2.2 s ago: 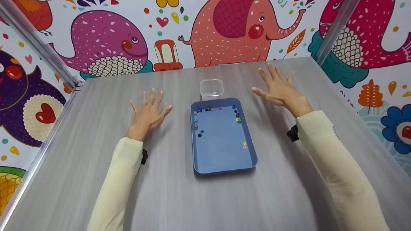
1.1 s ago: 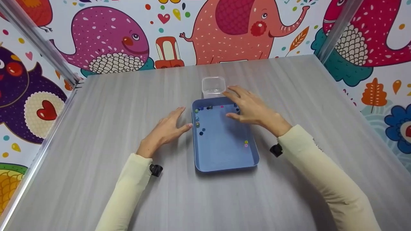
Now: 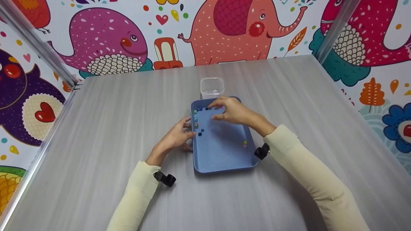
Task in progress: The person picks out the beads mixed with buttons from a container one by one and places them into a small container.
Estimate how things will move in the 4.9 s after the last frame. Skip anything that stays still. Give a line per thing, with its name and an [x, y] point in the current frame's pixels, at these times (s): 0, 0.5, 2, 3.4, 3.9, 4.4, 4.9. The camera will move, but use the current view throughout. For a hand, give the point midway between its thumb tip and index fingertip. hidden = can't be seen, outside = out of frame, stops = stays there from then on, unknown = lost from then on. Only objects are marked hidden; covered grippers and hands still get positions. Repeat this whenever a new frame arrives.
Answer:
right hand: [210, 116] [207, 115] [198, 125] [197, 128] stops

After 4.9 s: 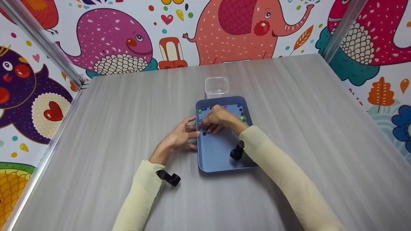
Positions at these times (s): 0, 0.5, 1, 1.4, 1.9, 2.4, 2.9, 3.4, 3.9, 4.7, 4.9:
yellow-green bead: [202, 123] [204, 119] [207, 108] [211, 102] [216, 94] [217, 89] stops
right hand: [202, 129] [205, 122] [208, 112] [212, 105] [215, 97] [218, 92] [221, 91] [222, 92] [222, 92] [218, 98] [216, 101]

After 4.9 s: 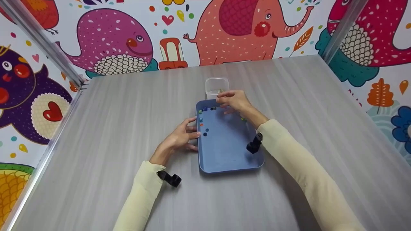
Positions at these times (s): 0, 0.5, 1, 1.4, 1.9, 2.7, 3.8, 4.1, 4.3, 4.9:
right hand: [217, 101] [212, 107] [206, 112] [200, 115] [202, 116] [201, 121] [200, 123] [200, 122] [200, 122] [202, 117]

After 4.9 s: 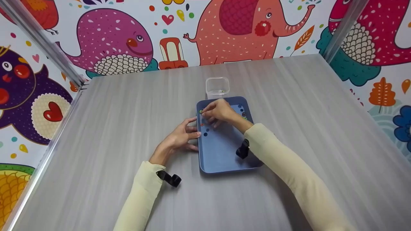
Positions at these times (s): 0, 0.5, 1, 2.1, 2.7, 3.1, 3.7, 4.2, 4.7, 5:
light blue bead: [203, 114] [207, 108] [213, 100] [222, 91] stops
right hand: [202, 117] [207, 111] [213, 103] [221, 93] [224, 91] [223, 91] [224, 92] [222, 93] [219, 97] [216, 101]

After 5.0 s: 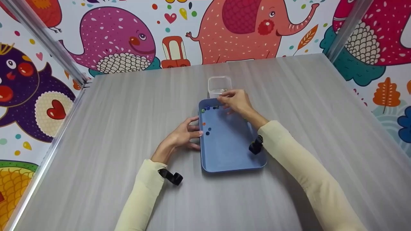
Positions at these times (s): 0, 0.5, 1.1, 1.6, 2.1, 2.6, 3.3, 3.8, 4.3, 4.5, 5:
right hand: [218, 100] [213, 105] [208, 108] [205, 110] stops

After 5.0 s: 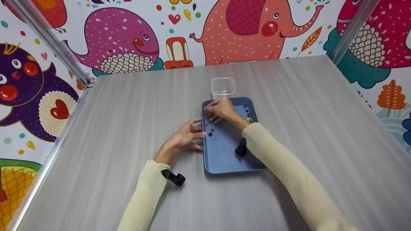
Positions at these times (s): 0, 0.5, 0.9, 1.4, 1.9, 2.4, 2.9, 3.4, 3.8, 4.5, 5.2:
green bead: [205, 110] [207, 108] [211, 104] [216, 98] [222, 92] [228, 90] [229, 90] [230, 90] [231, 90] [226, 90] [226, 90]
right hand: [205, 112] [207, 110] [211, 106] [216, 101] [222, 95] [226, 93] [228, 92] [230, 92] [231, 91] [227, 93] [220, 99]

